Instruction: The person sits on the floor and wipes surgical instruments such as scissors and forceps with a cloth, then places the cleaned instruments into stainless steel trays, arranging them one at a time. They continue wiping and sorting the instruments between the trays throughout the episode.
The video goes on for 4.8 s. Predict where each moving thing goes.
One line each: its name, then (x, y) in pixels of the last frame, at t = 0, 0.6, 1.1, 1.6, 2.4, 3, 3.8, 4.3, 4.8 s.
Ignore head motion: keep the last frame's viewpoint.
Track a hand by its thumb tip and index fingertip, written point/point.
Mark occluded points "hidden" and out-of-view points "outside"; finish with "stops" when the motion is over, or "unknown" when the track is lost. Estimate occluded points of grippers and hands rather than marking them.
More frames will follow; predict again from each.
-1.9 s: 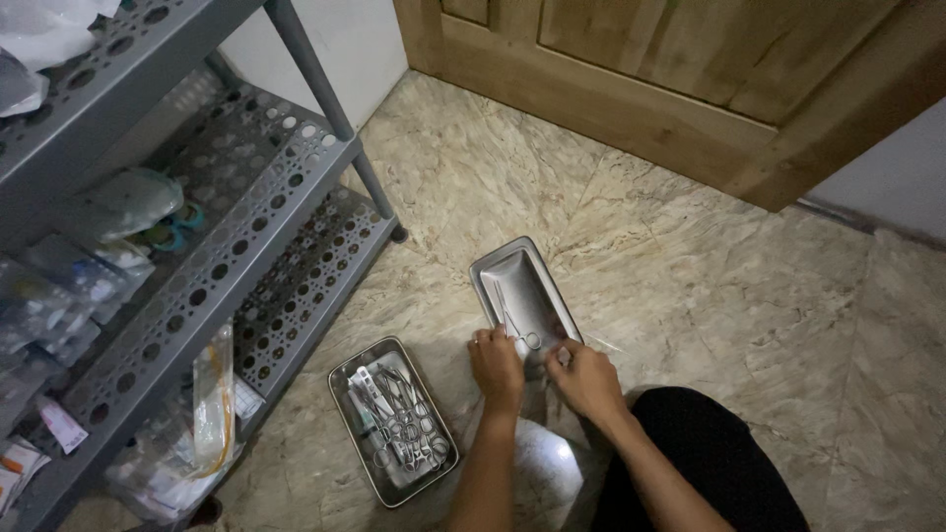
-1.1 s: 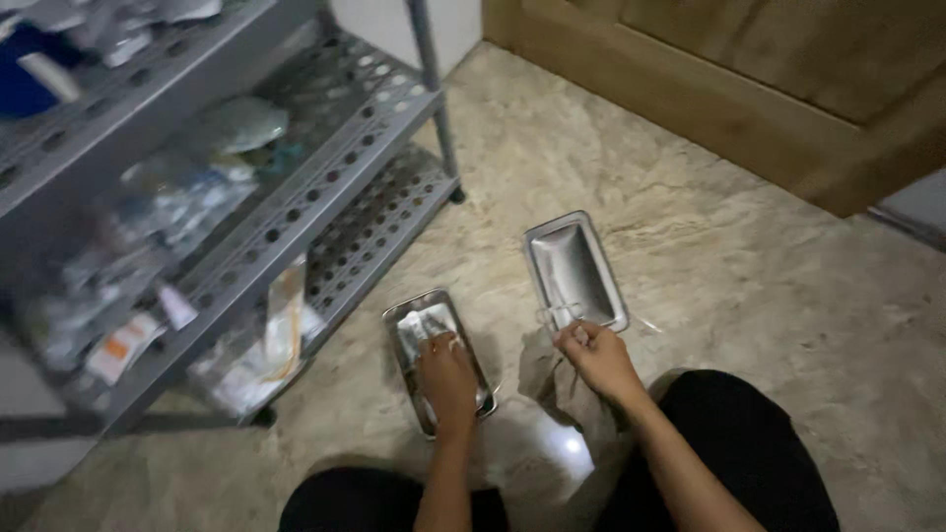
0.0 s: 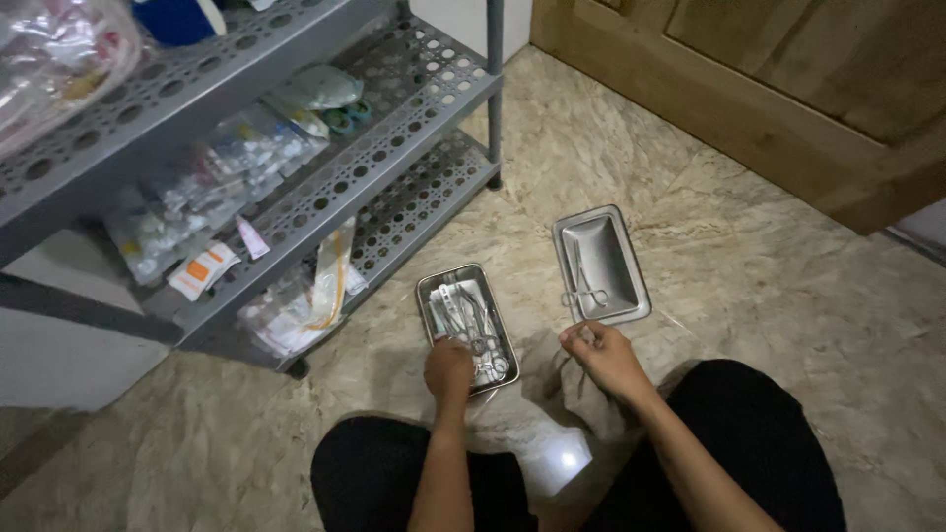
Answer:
grey-beige cloth: (587, 387) (559, 360) (569, 339) (588, 342) (523, 337) (560, 365) (579, 305) (533, 360) (559, 375)
long steel needle holder: (467, 328) (521, 300) (550, 335) (556, 345) (445, 301) (509, 320) (481, 299) (482, 296) (491, 311)
left hand: (460, 338)/(457, 344) (518, 345)/(517, 336) (544, 360)/(543, 349) (542, 367)/(544, 398) (465, 311)/(488, 288) (524, 315)/(528, 299) (491, 291)/(499, 287) (494, 286)/(495, 276) (500, 299)/(503, 294)
right hand: (566, 338)/(570, 341) (526, 333)/(531, 324) (544, 281)/(545, 271) (576, 277)/(574, 260) (530, 388)/(512, 356) (531, 360)/(558, 326) (571, 343)/(562, 321) (541, 378)/(525, 342) (532, 345)/(533, 318)

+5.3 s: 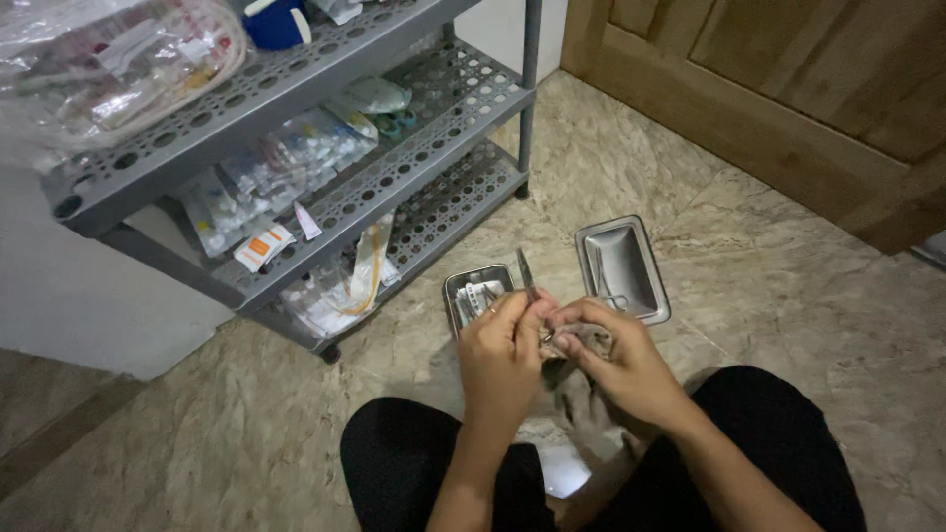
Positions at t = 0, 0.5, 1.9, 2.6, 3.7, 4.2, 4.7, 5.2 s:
grey-beige cloth: (585, 377) (586, 398) (596, 370) (603, 382) (588, 368) (639, 394) (576, 395) (624, 394)
long steel needle holder: (532, 296) (529, 305) (582, 318) (533, 318) (543, 322) (470, 301) (525, 319) (557, 331)
left hand: (537, 300)/(542, 296) (530, 311)/(531, 314) (578, 353)/(564, 371) (542, 311)/(546, 307) (539, 317)/(556, 303) (468, 296)/(481, 280) (509, 316)/(527, 302) (538, 327)/(557, 332)
right hand: (561, 342)/(552, 323) (558, 367)/(547, 344) (586, 317)/(584, 319) (568, 362)/(578, 315) (555, 397)/(587, 276) (610, 374)/(618, 300) (561, 358)/(557, 326) (639, 327)/(600, 316)

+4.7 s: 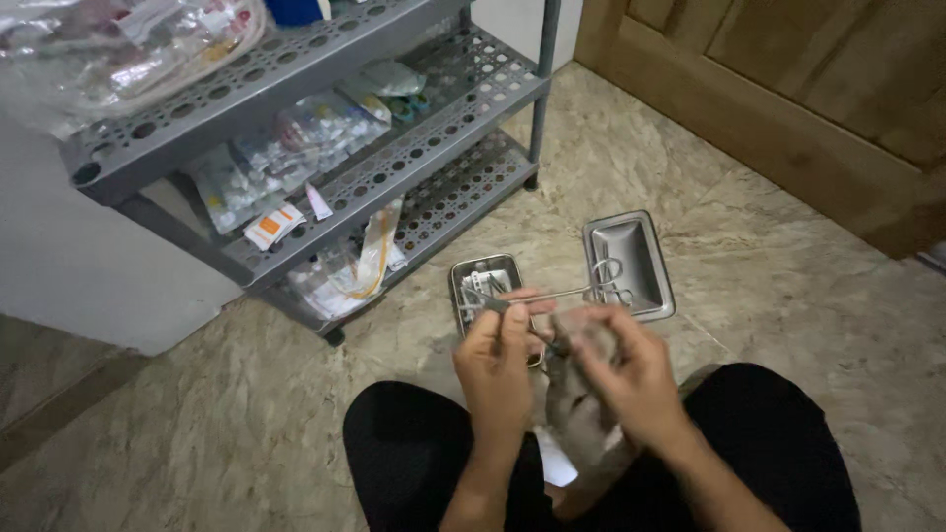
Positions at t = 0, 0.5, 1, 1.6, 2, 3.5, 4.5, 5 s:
grey-beige cloth: (579, 384) (626, 386) (617, 381) (637, 400) (652, 376) (635, 374) (606, 375) (588, 371)
long steel needle holder: (532, 307) (563, 322) (535, 307) (603, 292) (629, 273) (613, 260) (599, 271) (599, 271)
left hand: (517, 304)/(535, 291) (546, 315)/(564, 322) (506, 303)/(525, 307) (576, 298)/(582, 284) (609, 301)/(606, 288) (602, 298)/(598, 289) (497, 336)/(495, 342) (491, 349)/(493, 354)
right hand: (566, 348)/(564, 316) (644, 321)/(606, 308) (596, 341)/(604, 352) (639, 339)/(628, 346) (657, 321)/(647, 331) (631, 329)/(632, 326) (582, 321)/(585, 323) (560, 310)/(564, 317)

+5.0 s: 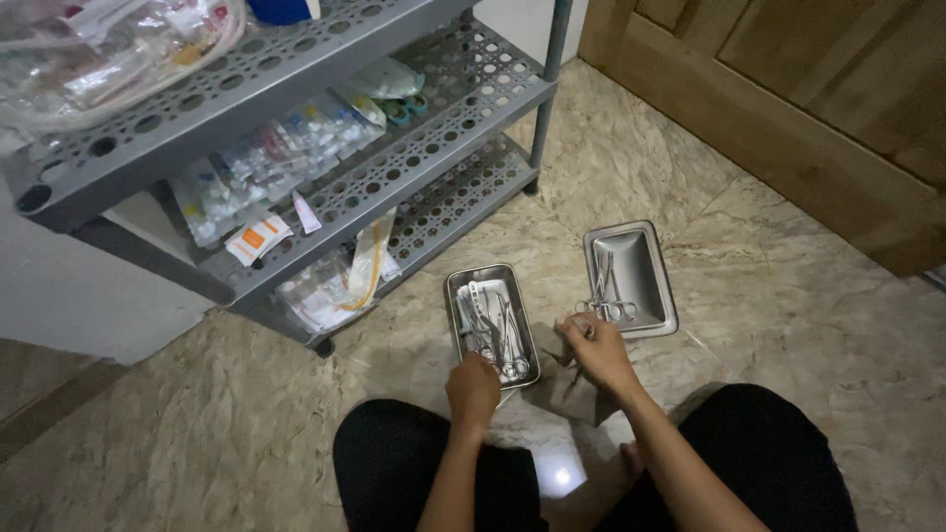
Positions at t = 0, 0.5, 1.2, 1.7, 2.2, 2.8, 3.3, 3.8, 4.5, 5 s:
grey-beige cloth: (585, 384) (581, 359) (574, 383) (558, 394) (612, 324) (584, 401) (585, 372) (546, 339) (576, 371) (594, 361)
steel surgical scissors: (477, 340) (556, 361) (569, 328) (537, 321) (551, 341) (526, 310) (549, 319) (528, 315) (494, 290) (481, 287)
left hand: (486, 358)/(487, 362) (529, 394)/(546, 383) (543, 368)/(563, 362) (541, 321)/(553, 326) (556, 322)/(554, 322) (525, 290)/(535, 287) (547, 311)/(549, 298) (531, 322)/(540, 317) (477, 284)/(485, 271) (467, 274)/(479, 270)
right hand: (558, 321)/(562, 328) (551, 304)/(560, 300) (539, 371)/(539, 365) (547, 384)/(540, 339) (610, 260)/(601, 245) (549, 373)/(555, 332) (555, 375)/(588, 303) (534, 314)/(528, 285) (573, 343)/(569, 313) (580, 342)/(591, 309)

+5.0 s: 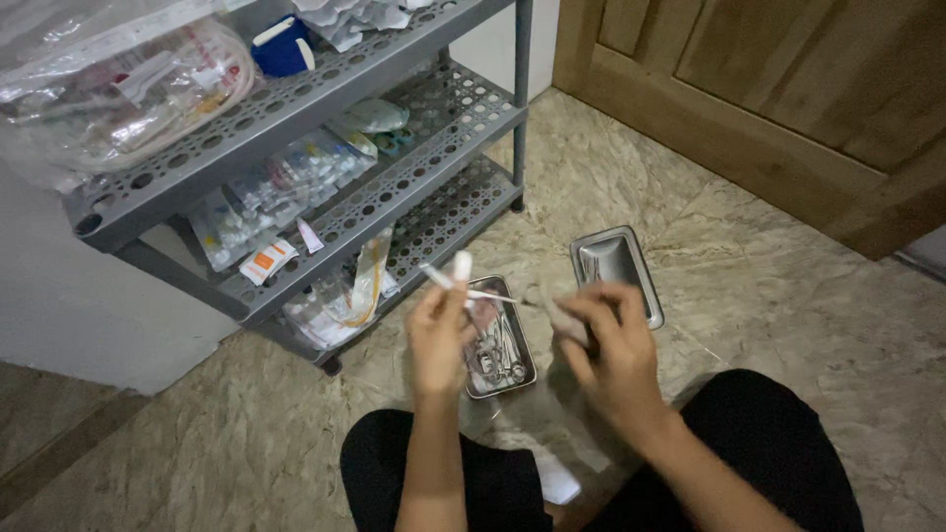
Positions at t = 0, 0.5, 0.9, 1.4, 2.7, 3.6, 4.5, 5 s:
grey-beige cloth: (576, 347) (565, 319) (579, 339) (572, 354) (620, 378) (627, 381) (627, 386) (584, 378)
steel surgical scissors: (473, 294) (523, 259) (497, 262) (498, 285) (605, 280) (606, 280) (603, 275) (595, 273)
left hand: (459, 282)/(470, 279) (525, 251)/(530, 250) (497, 260)/(512, 242) (496, 271)/(506, 261) (586, 313)/(596, 296) (593, 311)/(596, 305) (586, 317)/(593, 302) (478, 354)/(473, 350)
right hand: (564, 332)/(569, 299) (540, 305)/(552, 286) (558, 327)/(558, 307) (555, 329)/(559, 304) (621, 319)/(627, 326) (618, 326)/(633, 333) (617, 330)/(628, 337) (559, 322)/(581, 336)

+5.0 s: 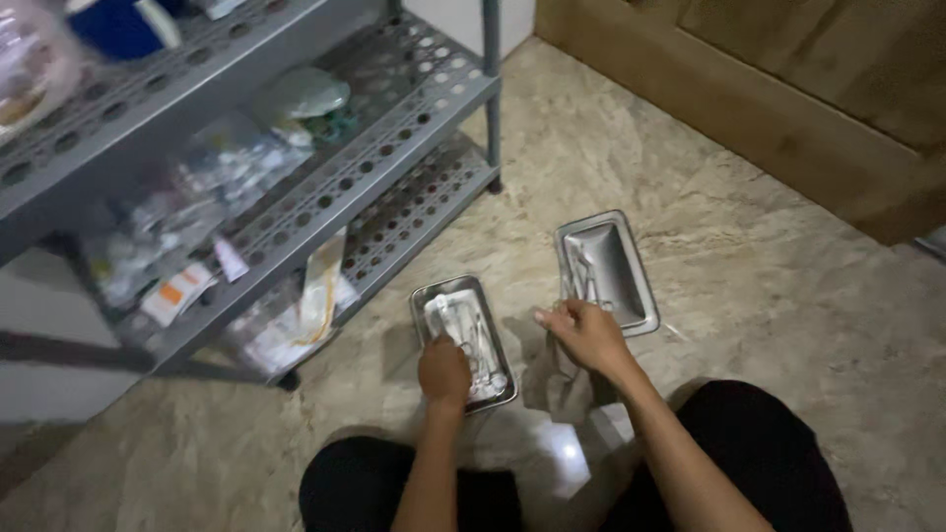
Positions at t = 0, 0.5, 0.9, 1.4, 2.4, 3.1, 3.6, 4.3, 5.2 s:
grey-beige cloth: (569, 377) (563, 394) (569, 398) (545, 405) (558, 424) (556, 400) (568, 415) (555, 370) (579, 425)
small steel hemostat forceps: hidden (458, 334) (460, 338) (492, 311) (491, 331) (515, 326) (512, 326) (528, 340) (508, 313)
left hand: (456, 348)/(451, 342) (468, 350)/(469, 357) (473, 353)/(466, 356) (494, 347)/(488, 351) (495, 318)/(494, 325) (518, 321)/(513, 326) (521, 318)/(525, 327) (531, 356)/(532, 364) (492, 316)/(515, 284)
right hand: (542, 318)/(566, 330) (535, 341)/(545, 338) (541, 344)/(551, 340) (521, 335)/(519, 326) (528, 383)/(540, 335) (524, 381)/(544, 306) (548, 399)/(541, 317) (575, 316)/(576, 308) (576, 342)/(563, 345)

